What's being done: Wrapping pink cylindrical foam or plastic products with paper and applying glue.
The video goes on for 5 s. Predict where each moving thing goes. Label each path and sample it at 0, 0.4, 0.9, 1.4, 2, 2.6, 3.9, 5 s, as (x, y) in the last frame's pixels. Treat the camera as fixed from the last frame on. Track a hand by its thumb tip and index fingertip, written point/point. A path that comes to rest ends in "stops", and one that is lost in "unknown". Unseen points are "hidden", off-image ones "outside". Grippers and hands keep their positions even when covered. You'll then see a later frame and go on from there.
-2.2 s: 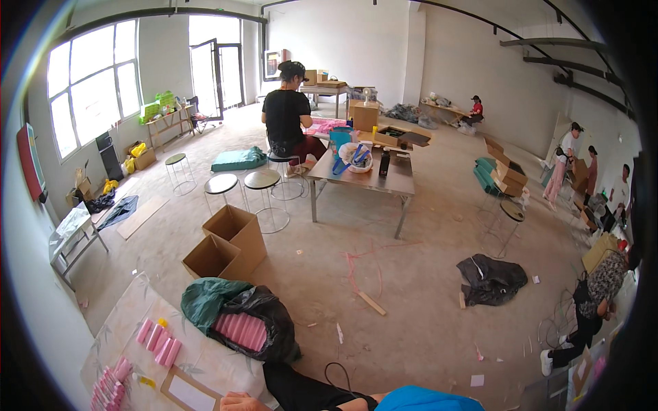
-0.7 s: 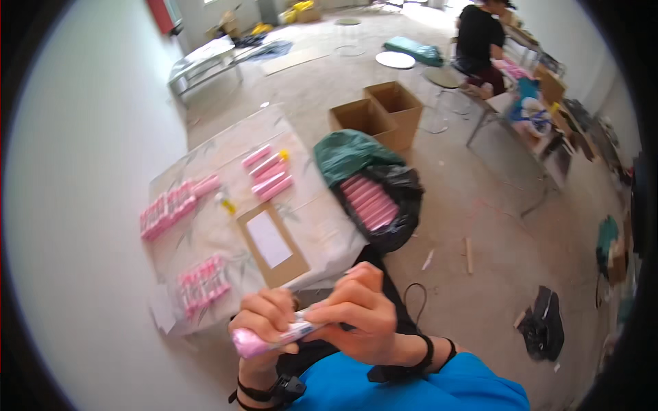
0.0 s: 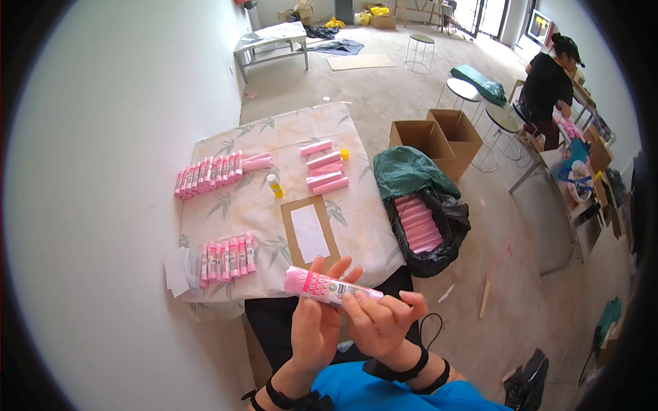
pink roll with printed label: (331, 289) (311, 268) hidden hidden hidden hidden hidden hidden
left hand: (310, 299)/(324, 259) (305, 263)/(321, 251) (328, 232)/(344, 233) (332, 247)/(352, 266) (321, 252)/(343, 271) (342, 257)/(364, 279) (344, 262)/(372, 287) (310, 260)/(331, 262)
right hand: (351, 308)/(347, 302) (329, 309)/(328, 300) (375, 317)/(376, 305) (374, 313)/(374, 312) (376, 309)/(377, 302) (374, 305)/(370, 308) (378, 295)/(373, 311) (380, 300)/(375, 316)

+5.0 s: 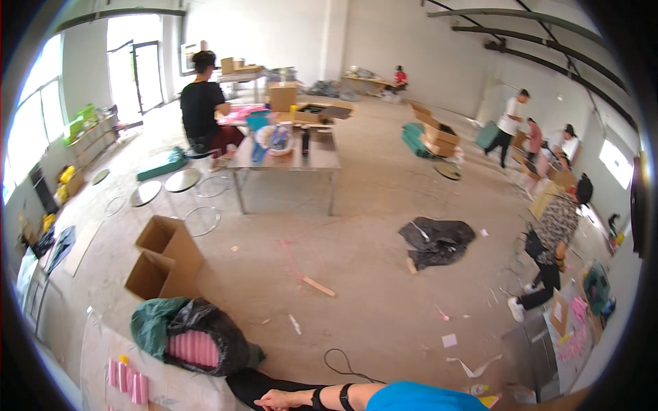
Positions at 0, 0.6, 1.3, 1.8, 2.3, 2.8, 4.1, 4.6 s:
right hand: (253, 404)/outside (252, 402)/(265, 408) (258, 396)/(270, 399) (261, 399)/(273, 401) outside outside outside outside

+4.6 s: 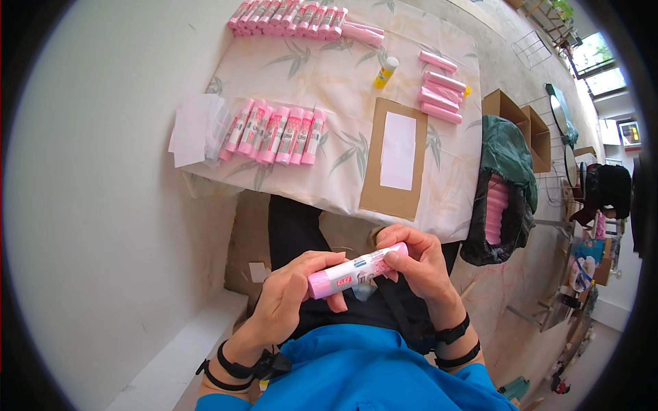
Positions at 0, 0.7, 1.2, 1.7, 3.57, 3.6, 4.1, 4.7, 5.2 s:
pink roll with printed label: (358, 270) (279, 179) (261, 138) (276, 134) stops
pink plastic roll: (441, 113) (441, 113) (441, 113) (441, 113) (430, 233) (431, 241) (416, 278) (418, 244) (401, 207)
left hand: (302, 266)/(341, 258) (268, 204)/(270, 188) (257, 164)/(255, 153) (316, 191)/(313, 172) (407, 246)/(409, 221) (405, 254)/(409, 230) (397, 291)/(404, 272) (384, 263)/(384, 242) (381, 216)/(382, 200)
right hand: (388, 256)/(381, 247) (373, 224)/(366, 203) (358, 243)/(352, 234) (421, 189)/(421, 184) (446, 252)/(474, 220) (445, 260)/(470, 223) (441, 281)/(445, 270) (430, 261)/(441, 236) (424, 211)/(421, 206)

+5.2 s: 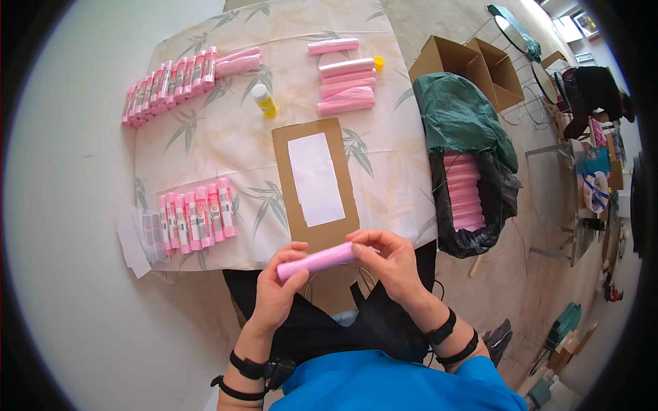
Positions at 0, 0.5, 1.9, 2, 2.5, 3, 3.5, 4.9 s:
pink plastic roll: (318, 261) (321, 213) (322, 205) (323, 205) (324, 202) (324, 203) (323, 202) (324, 193)
white paper label with printed face: (316, 180) (316, 180) (316, 180) (316, 180) (316, 180) (316, 180) (315, 176) (322, 200)
left hand: (306, 273)/(302, 254) (310, 220)/(306, 204) (310, 214)/(312, 202) (310, 214)/(312, 202) (311, 212)/(315, 201) (314, 210)/(315, 205) (314, 209)/(315, 205) (305, 200)/(306, 190)
right hand: (355, 248)/(351, 242) (354, 212)/(346, 198) (353, 204)/(344, 194) (353, 205)/(345, 193) (358, 216)/(361, 196) (334, 222)/(335, 220) (337, 219)/(333, 213) (320, 209)/(318, 193)

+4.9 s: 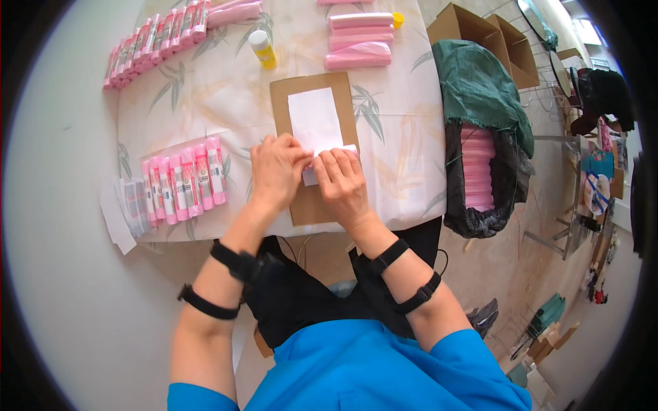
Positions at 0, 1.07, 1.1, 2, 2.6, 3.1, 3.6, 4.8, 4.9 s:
pink plastic roll: (326, 156) (314, 149) (317, 148) (384, 289) (382, 368) (383, 384) (396, 387) (393, 387) (391, 390)
white paper label with printed face: (323, 164) (311, 161) (313, 160) (391, 287) (386, 388) (390, 409) outside (398, 410) outside
left hand: (303, 163)/(305, 152) (334, 210)/(327, 183) (336, 210)/(327, 183) (376, 316)/(356, 271) (349, 379)/(353, 359) (356, 391)/(359, 377) (369, 397)/(373, 387) outside/(360, 386) outside/(365, 390)
right hand: (320, 174)/(319, 156) (318, 148)/(317, 145) (318, 147)/(318, 144) (399, 295)/(414, 284) (378, 370)/(374, 371) (383, 386)/(376, 394) (382, 389)/(379, 396) (374, 378)/(371, 391) (374, 381)/(370, 393)

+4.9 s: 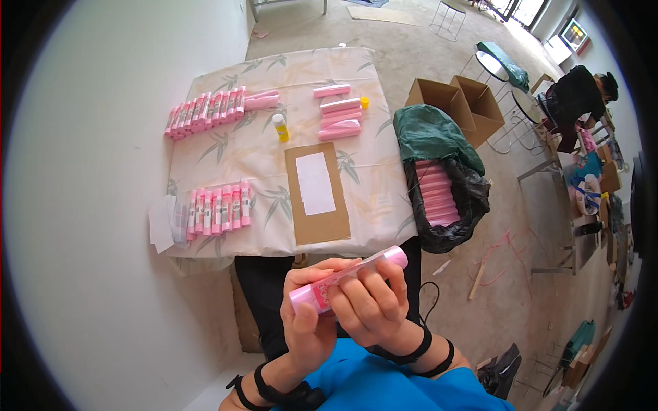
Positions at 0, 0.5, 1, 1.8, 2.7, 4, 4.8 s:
pink plastic roll: (347, 279) (353, 285) (346, 284) (346, 283) (333, 281) (330, 317) (357, 316)
white paper label with printed face: (345, 277) (353, 279) (347, 275) (349, 278) (339, 273) (333, 317) (354, 316)
left hand: (302, 300)/(326, 272) (339, 328)/(330, 277) (342, 325)/(327, 277) (346, 322)/(330, 279) (351, 300)/(324, 280) (324, 331)/(304, 310) (344, 324)/(327, 304)
right hand: (340, 293)/(333, 287) (344, 294)/(330, 292) (344, 294)/(335, 292) (347, 292)/(341, 291) (340, 292)/(337, 279) (353, 331)/(353, 264) (364, 328)/(380, 311)

